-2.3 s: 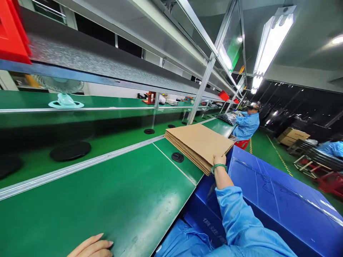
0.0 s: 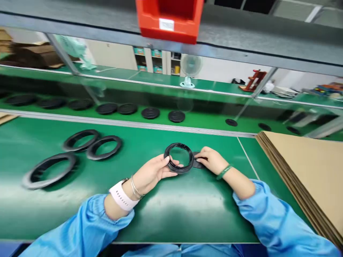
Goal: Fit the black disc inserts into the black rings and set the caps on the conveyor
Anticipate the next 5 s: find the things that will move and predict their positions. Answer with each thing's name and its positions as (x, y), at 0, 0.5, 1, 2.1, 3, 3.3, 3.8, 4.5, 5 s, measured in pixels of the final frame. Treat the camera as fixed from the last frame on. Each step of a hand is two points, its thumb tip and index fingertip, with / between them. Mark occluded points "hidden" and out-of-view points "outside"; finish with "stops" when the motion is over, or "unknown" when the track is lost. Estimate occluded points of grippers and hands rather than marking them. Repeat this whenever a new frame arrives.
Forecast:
black plastic ring: (178, 158) (186, 169) (184, 166) (185, 167) (184, 168) stops
black disc insert: (197, 161) (199, 155) (184, 170) (184, 171) (183, 170) (182, 169) (181, 174) stops
left hand: (172, 157)/(174, 161) (183, 182)/(181, 175) (184, 181)/(179, 169) (184, 182)/(179, 171) (185, 183)/(178, 170) (185, 183)/(178, 168) (183, 175)/(179, 162) (182, 172)/(179, 166) (182, 173)/(178, 167)
right hand: (198, 158)/(194, 158) (200, 151)/(200, 151) (188, 169)/(186, 168) (189, 168)/(188, 171) (187, 171)/(182, 161) (187, 170)/(181, 162) (187, 162)/(187, 159) (186, 164)/(190, 162) (186, 163)/(191, 162)

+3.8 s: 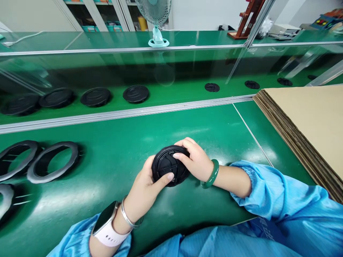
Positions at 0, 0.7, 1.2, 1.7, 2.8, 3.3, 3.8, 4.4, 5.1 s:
black plastic ring: (171, 166) (172, 166) (172, 166) (172, 167) (159, 91) (155, 94) stops
black disc insert: (171, 167) (172, 168) (172, 168) (172, 168) (159, 90) (155, 93) stops
black plastic ring: (53, 162) (53, 162) (53, 162) (53, 162) (53, 162) (53, 162) (141, 164) (175, 150) (183, 172)
black disc insert: (212, 87) (212, 87) (212, 87) (212, 87) (212, 87) (195, 90) (181, 107) (188, 155) (185, 158)
left hand: (172, 172)/(164, 155) (170, 169)/(165, 160) (170, 169)/(164, 160) (169, 169)/(164, 161) (150, 160)/(149, 155) (96, 153)/(74, 141) (148, 182)/(151, 163) (174, 173)/(172, 165) (180, 183)/(179, 166)
right hand: (175, 153)/(174, 149) (173, 156)/(178, 153) (173, 156)/(179, 153) (170, 159)/(176, 153) (175, 95)/(172, 92) (199, 87)/(203, 91) (193, 102)/(195, 106) (185, 148)/(182, 144) (185, 156)/(183, 155)

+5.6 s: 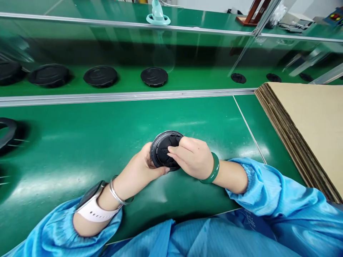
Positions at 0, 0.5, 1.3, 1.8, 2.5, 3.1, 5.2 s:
black plastic ring: (168, 151) (168, 149) (169, 150) (170, 149) (168, 154) (166, 160) (153, 71)
black disc insert: (169, 151) (169, 151) (169, 150) (170, 151) (168, 156) (166, 161) (153, 70)
black plastic ring: (3, 134) (3, 134) (3, 134) (3, 134) (3, 134) (3, 134) (165, 147)
black disc insert: (238, 78) (238, 78) (238, 78) (238, 78) (238, 78) (238, 78) (220, 79)
left hand: (172, 170)/(164, 147) (172, 168)/(164, 146) (171, 167)/(164, 148) (172, 168)/(164, 150) (169, 156)/(163, 145) (168, 161)/(162, 151) (155, 145)/(160, 143)
right hand: (171, 152)/(171, 152) (172, 152)/(172, 154) (171, 152)/(168, 150) (173, 153)/(165, 145) (171, 143)/(177, 142) (167, 160)/(169, 145) (213, 73)/(217, 72)

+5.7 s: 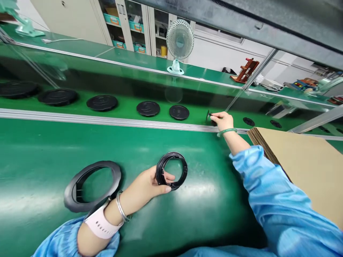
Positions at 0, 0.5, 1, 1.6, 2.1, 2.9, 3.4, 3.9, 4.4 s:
black plastic ring: (172, 171) (176, 172) (176, 170) (176, 172) (176, 172) (176, 171) (177, 177) (176, 179) (193, 116)
black disc insert: (210, 118) (182, 181) (180, 175) (179, 176) (180, 176) (184, 176) (180, 180) (178, 182) (192, 116)
left hand: (172, 188)/(169, 177) (175, 189)/(170, 171) (176, 188)/(170, 171) (176, 190)/(169, 175) (176, 189)/(170, 172) (176, 189)/(168, 169) (175, 180)/(169, 169) (173, 178)/(169, 171) (173, 176)/(167, 159)
right hand: (211, 118)/(211, 117) (179, 175)/(175, 173) (181, 177)/(175, 175) (179, 176)/(176, 175) (180, 176)/(176, 175) (182, 171)/(177, 160) (179, 167)/(181, 164) (174, 181)/(176, 164) (187, 122)/(192, 116)

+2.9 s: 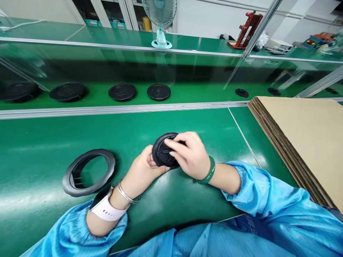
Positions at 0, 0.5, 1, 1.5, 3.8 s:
black plastic ring: (169, 151) (169, 156) (168, 158) (178, 88) (111, 106)
black disc insert: (169, 151) (169, 157) (168, 159) (178, 87) (111, 106)
black plastic ring: (89, 172) (89, 172) (89, 172) (89, 172) (116, 164)
left hand: (172, 167)/(162, 150) (169, 159)/(164, 150) (167, 157)/(163, 152) (165, 155)/(160, 141) outside
right hand: (175, 149)/(168, 139) (173, 146)/(175, 143) (167, 160)/(170, 145) (176, 100)/(183, 93) (129, 172)/(122, 165)

